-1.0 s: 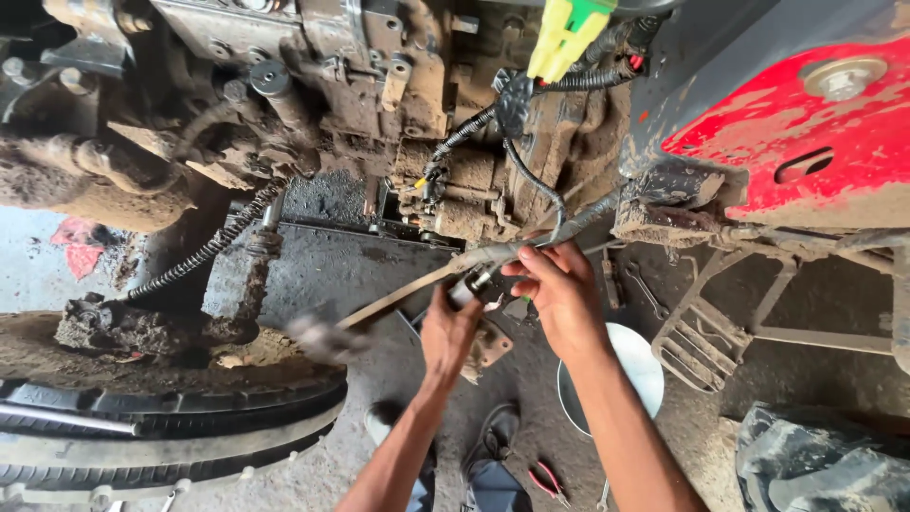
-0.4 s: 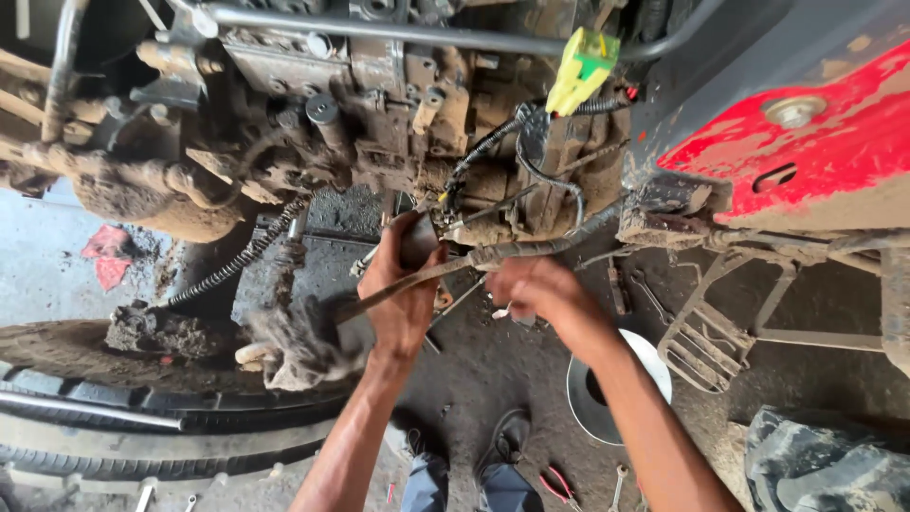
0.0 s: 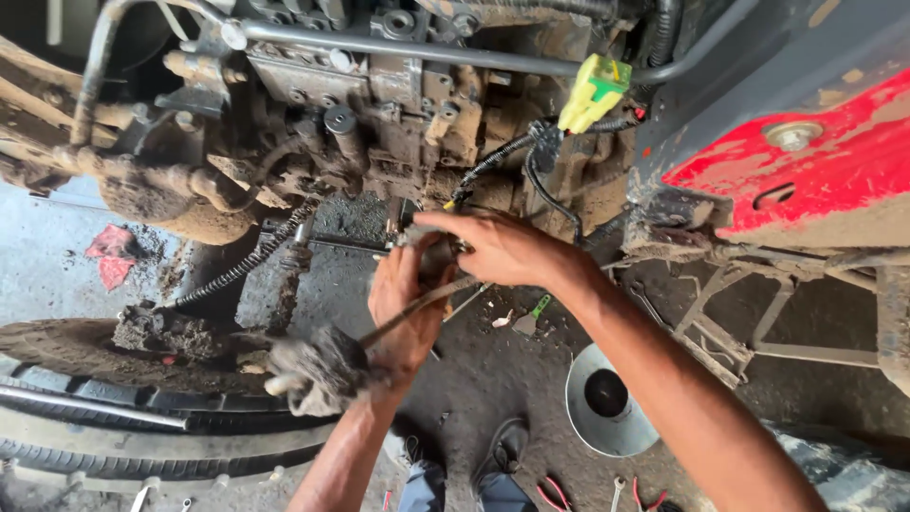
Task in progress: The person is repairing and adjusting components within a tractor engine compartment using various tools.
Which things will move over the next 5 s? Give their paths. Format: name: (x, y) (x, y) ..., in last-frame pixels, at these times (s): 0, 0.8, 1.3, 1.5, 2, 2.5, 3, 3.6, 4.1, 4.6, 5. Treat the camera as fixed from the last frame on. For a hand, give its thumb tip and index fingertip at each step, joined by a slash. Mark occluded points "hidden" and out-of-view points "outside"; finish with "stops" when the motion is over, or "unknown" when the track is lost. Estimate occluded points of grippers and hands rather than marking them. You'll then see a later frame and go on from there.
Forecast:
metal bracket with linkage: (432, 253) (422, 253) (441, 247) (468, 260) (458, 294) (454, 281) (463, 251) (473, 230) (488, 221) (520, 242) (529, 279)
dirty white rag: (321, 373) (468, 371) hidden hidden hidden (418, 337) (411, 407) hidden hidden (455, 312) (426, 304)
long metal link rod: (427, 300) (466, 303) (474, 248) stops
black corrugated wiring harness: (498, 156) (498, 156) (498, 156) (498, 156) (498, 156) (498, 156) (498, 156) (498, 156) (498, 156) (498, 156) (522, 158)
left hand: (454, 264)/(427, 233) (445, 325)/(465, 319) (391, 306)/(377, 282) (414, 315)/(366, 263) (456, 294)/(433, 266) (442, 271)/(437, 281) (427, 351)/(441, 302) (474, 305)/(468, 292) (450, 296)/(428, 229) (485, 207)/(487, 191) (550, 200)/(533, 183)
right hand: (467, 248)/(426, 206) (448, 248)/(431, 213) (468, 238)/(454, 194) (497, 256)/(482, 207) (480, 277)/(458, 237) (465, 264)/(455, 252) (482, 228)/(479, 224) (497, 202)/(498, 198) (515, 200)/(513, 195) (562, 231)/(559, 222) (581, 262)/(577, 250)

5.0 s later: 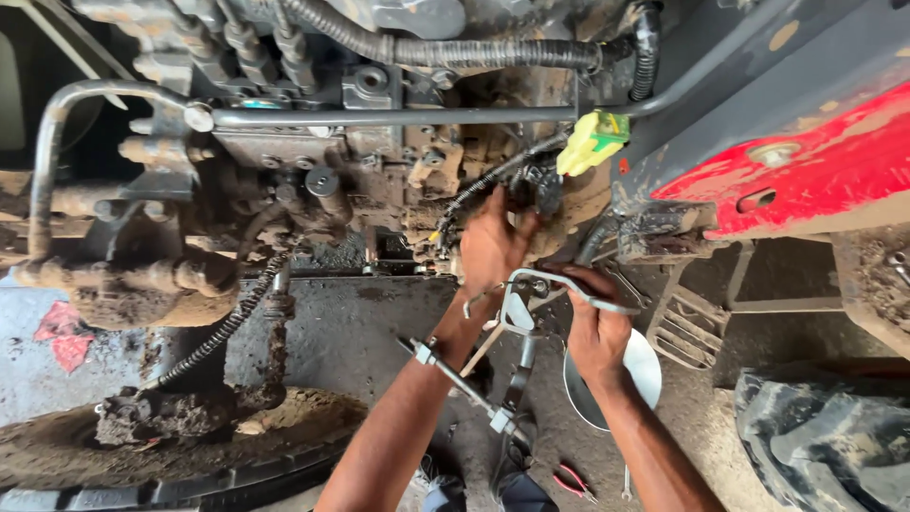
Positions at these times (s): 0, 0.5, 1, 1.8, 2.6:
metal bracket with linkage: (523, 306) (503, 266) (517, 156) (509, 169) (515, 144)
dirty white rag: (434, 369) (378, 385) (478, 416) (480, 296) (499, 297)
black corrugated wiring harness: (495, 176) (402, 217) (462, 281) (509, 238) (509, 238)
left hand: (529, 215)/(508, 198) (407, 270)/(425, 262) (492, 332)/(497, 327) (500, 223)/(486, 237) (500, 214)/(522, 234)
right hand: (574, 282)/(567, 269) (533, 252)/(520, 247) (542, 147)/(543, 171) (529, 145)/(535, 150) (541, 134)/(528, 121)

